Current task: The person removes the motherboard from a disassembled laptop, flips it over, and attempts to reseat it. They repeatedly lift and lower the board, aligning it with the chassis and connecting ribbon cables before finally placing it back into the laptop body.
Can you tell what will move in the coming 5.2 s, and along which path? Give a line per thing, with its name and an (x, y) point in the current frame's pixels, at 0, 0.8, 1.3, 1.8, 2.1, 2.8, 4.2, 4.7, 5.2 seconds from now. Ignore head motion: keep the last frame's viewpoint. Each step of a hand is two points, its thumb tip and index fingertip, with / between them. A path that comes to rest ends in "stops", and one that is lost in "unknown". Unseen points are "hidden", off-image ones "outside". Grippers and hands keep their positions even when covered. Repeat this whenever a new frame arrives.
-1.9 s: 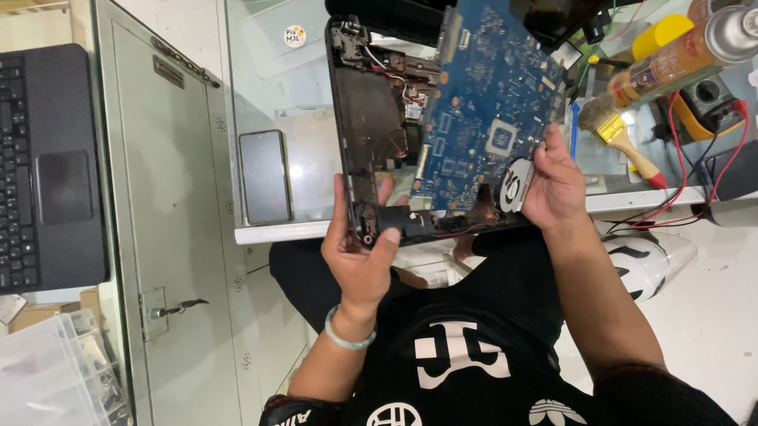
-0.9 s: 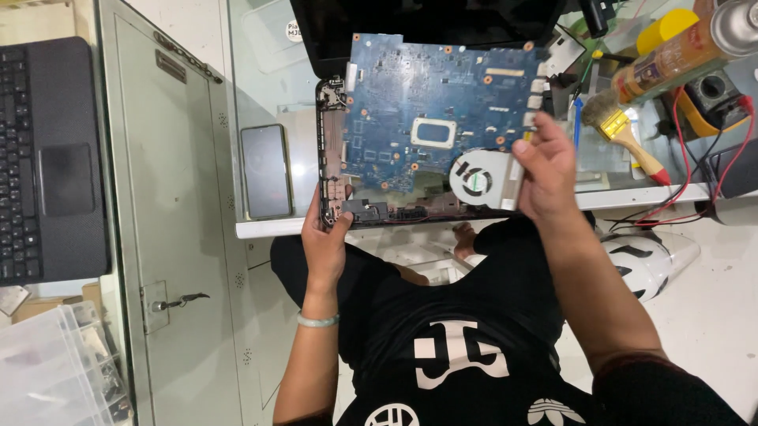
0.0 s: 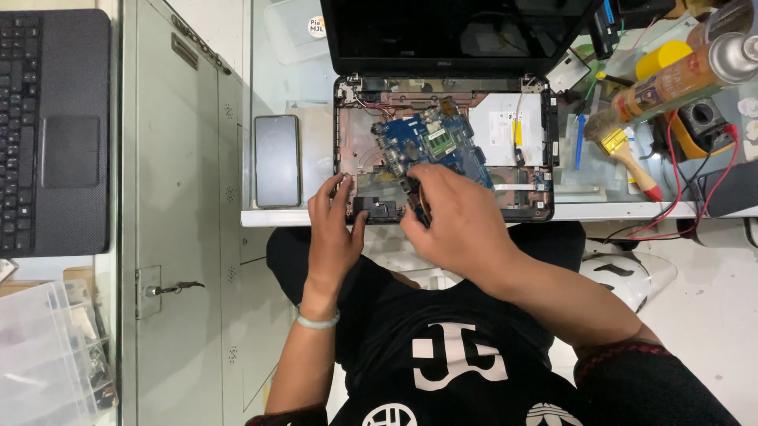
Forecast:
blue motherboard with fan: (432, 148) (416, 190) (442, 155) (420, 152) (411, 162) (408, 160) stops
left hand: (363, 211)/(351, 176) (372, 193)/(368, 196) (325, 192)/(328, 176) (327, 198)/(325, 187) (349, 195)/(339, 181) (351, 195)/(337, 176) (337, 208)/(327, 195) stops
right hand: (408, 204)/(406, 172) (390, 175)/(382, 138) (451, 146)/(459, 130) (413, 188)/(428, 205) (391, 197)/(404, 214) (455, 168)/(486, 152) (465, 170)/(474, 147) stops

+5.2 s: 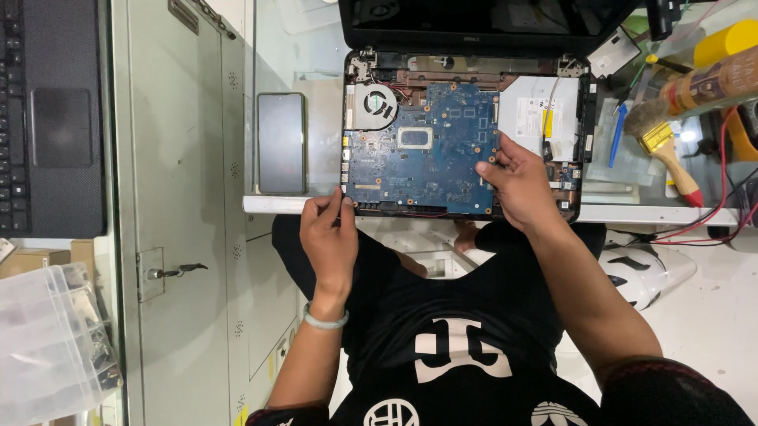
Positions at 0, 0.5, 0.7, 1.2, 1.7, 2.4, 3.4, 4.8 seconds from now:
blue motherboard with fan: (420, 147) (422, 148) (421, 147) (426, 147) (452, 166) (495, 199) (497, 237) (449, 185)
small white wired Wi-Fi card: hidden hidden hidden hidden hidden (410, 117) (392, 107) (406, 111)
left hand: (345, 200)/(339, 187) (343, 199)/(338, 185) (348, 185)/(340, 175) (361, 110)/(381, 92) (367, 76)/(386, 73) (411, 118)/(400, 87) (387, 110)/(388, 95) (398, 114)/(399, 96)
right hand: (483, 166)/(496, 133) (484, 165)/(504, 133) (485, 161)/(505, 135) (495, 170)/(513, 131) (520, 194)/(528, 159) (587, 206)/(581, 179) (619, 265)/(596, 230) (523, 165)/(519, 151)

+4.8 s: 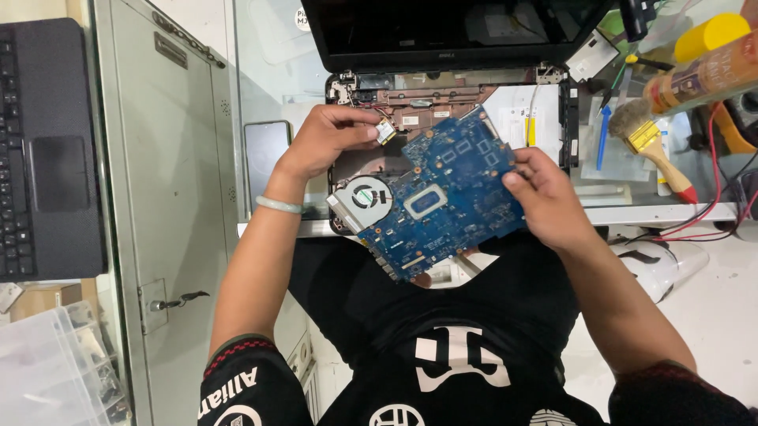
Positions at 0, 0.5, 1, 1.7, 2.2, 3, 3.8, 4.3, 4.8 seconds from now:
blue motherboard with fan: (434, 199) (422, 179) (423, 176) (420, 177) (421, 179) (422, 178) (428, 152) (430, 147) (429, 141)
left hand: (377, 133)/(377, 116) (383, 141)/(385, 126) (381, 141)/(385, 129) (384, 142)/(386, 130) (384, 145)/(387, 135) (382, 148)/(383, 136) (379, 132)/(380, 120) (376, 127)/(372, 117) (374, 125)/(369, 117)
right hand: (505, 175)/(499, 161) (491, 159)/(487, 149) (491, 157)/(488, 148) (484, 157)/(480, 146) (486, 159)/(482, 149) (487, 157)/(482, 150) (513, 164)/(518, 165) (466, 173)/(499, 135) (465, 159)/(498, 118)

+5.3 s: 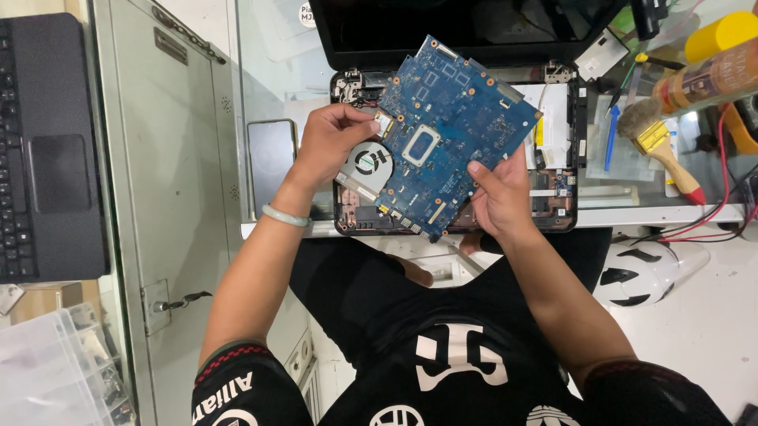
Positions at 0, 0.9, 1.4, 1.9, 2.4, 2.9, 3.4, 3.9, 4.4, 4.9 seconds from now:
blue motherboard with fan: (436, 143) (438, 143) (440, 141) (437, 142) (456, 119) (447, 124) (437, 147) (420, 149) (412, 152) (408, 158)
small white wired Wi-Fi card: (383, 123) (385, 128) (387, 127) (385, 127) (404, 91) (409, 82) (416, 100) (405, 102) (399, 105) (395, 112)
left hand: (382, 127)/(378, 118) (384, 135)/(378, 125) (386, 134)/(381, 125) (385, 133)/(380, 122) (342, 152)/(319, 127) (370, 187)/(362, 160) (355, 187)/(352, 163) (331, 199)/(325, 185) (322, 214)/(324, 198) (333, 213)/(327, 197)
right hand: (475, 161)/(507, 122) (484, 160)/(507, 130) (476, 154)/(521, 145) (474, 152)/(523, 142) (494, 171)/(522, 152) (470, 169)/(501, 147) (525, 152)/(513, 139) (498, 164)/(501, 152) (489, 177)/(492, 166) (481, 180)/(482, 167)

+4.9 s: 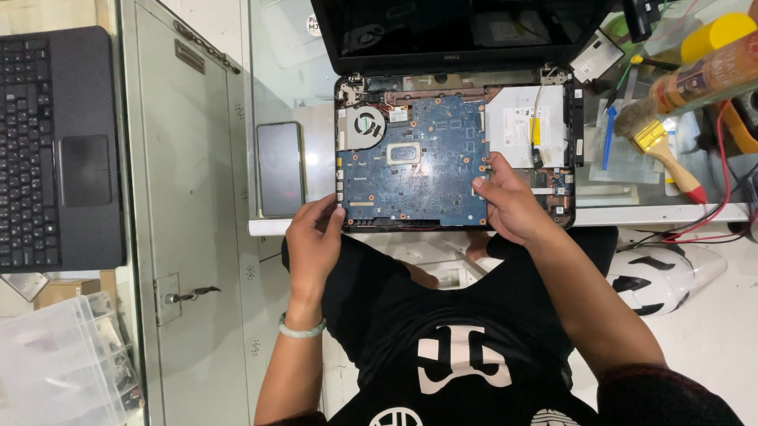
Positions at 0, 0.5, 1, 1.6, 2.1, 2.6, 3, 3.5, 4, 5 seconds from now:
left hand: (338, 211)/(333, 195) (341, 212)/(334, 197) (344, 214)/(338, 198) (462, 227)/(467, 209) (475, 237)/(482, 210) (473, 236)/(482, 210) (475, 173)/(478, 128) (477, 172)/(473, 134) (477, 172)/(471, 134) (472, 167)/(474, 131)
right hand: (484, 182)/(485, 169) (471, 180)/(492, 184) (474, 177)/(493, 171) (481, 177)/(487, 168) (495, 183)/(491, 178) (491, 173)/(492, 162) (510, 171)/(493, 159) (528, 164)/(508, 155) (573, 145)/(590, 128) (592, 151)/(606, 128)

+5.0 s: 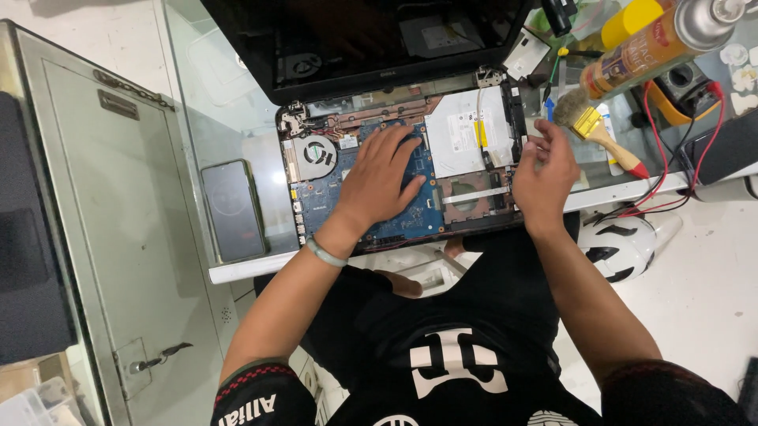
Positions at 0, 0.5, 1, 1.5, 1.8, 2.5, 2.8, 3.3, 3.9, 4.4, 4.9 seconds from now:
left hand: (423, 178)/(418, 142) (419, 175)/(419, 145) (409, 170)/(406, 147) (252, 223)/(244, 200) (303, 255)/(299, 243) (294, 247)/(293, 238) (295, 255)/(295, 237) (298, 251)/(299, 241) (304, 259)/(294, 241) (309, 258)/(289, 228) (303, 173)/(282, 173)
right hand: (533, 145)/(542, 122) (523, 148)/(528, 132) (527, 138)/(535, 126) (529, 139)/(541, 126) (519, 140)/(533, 124) (395, 234)/(399, 207) (386, 251)/(393, 201) (393, 249)/(394, 216) (392, 250)/(393, 220) (390, 255)/(380, 211) (401, 249)/(386, 219)

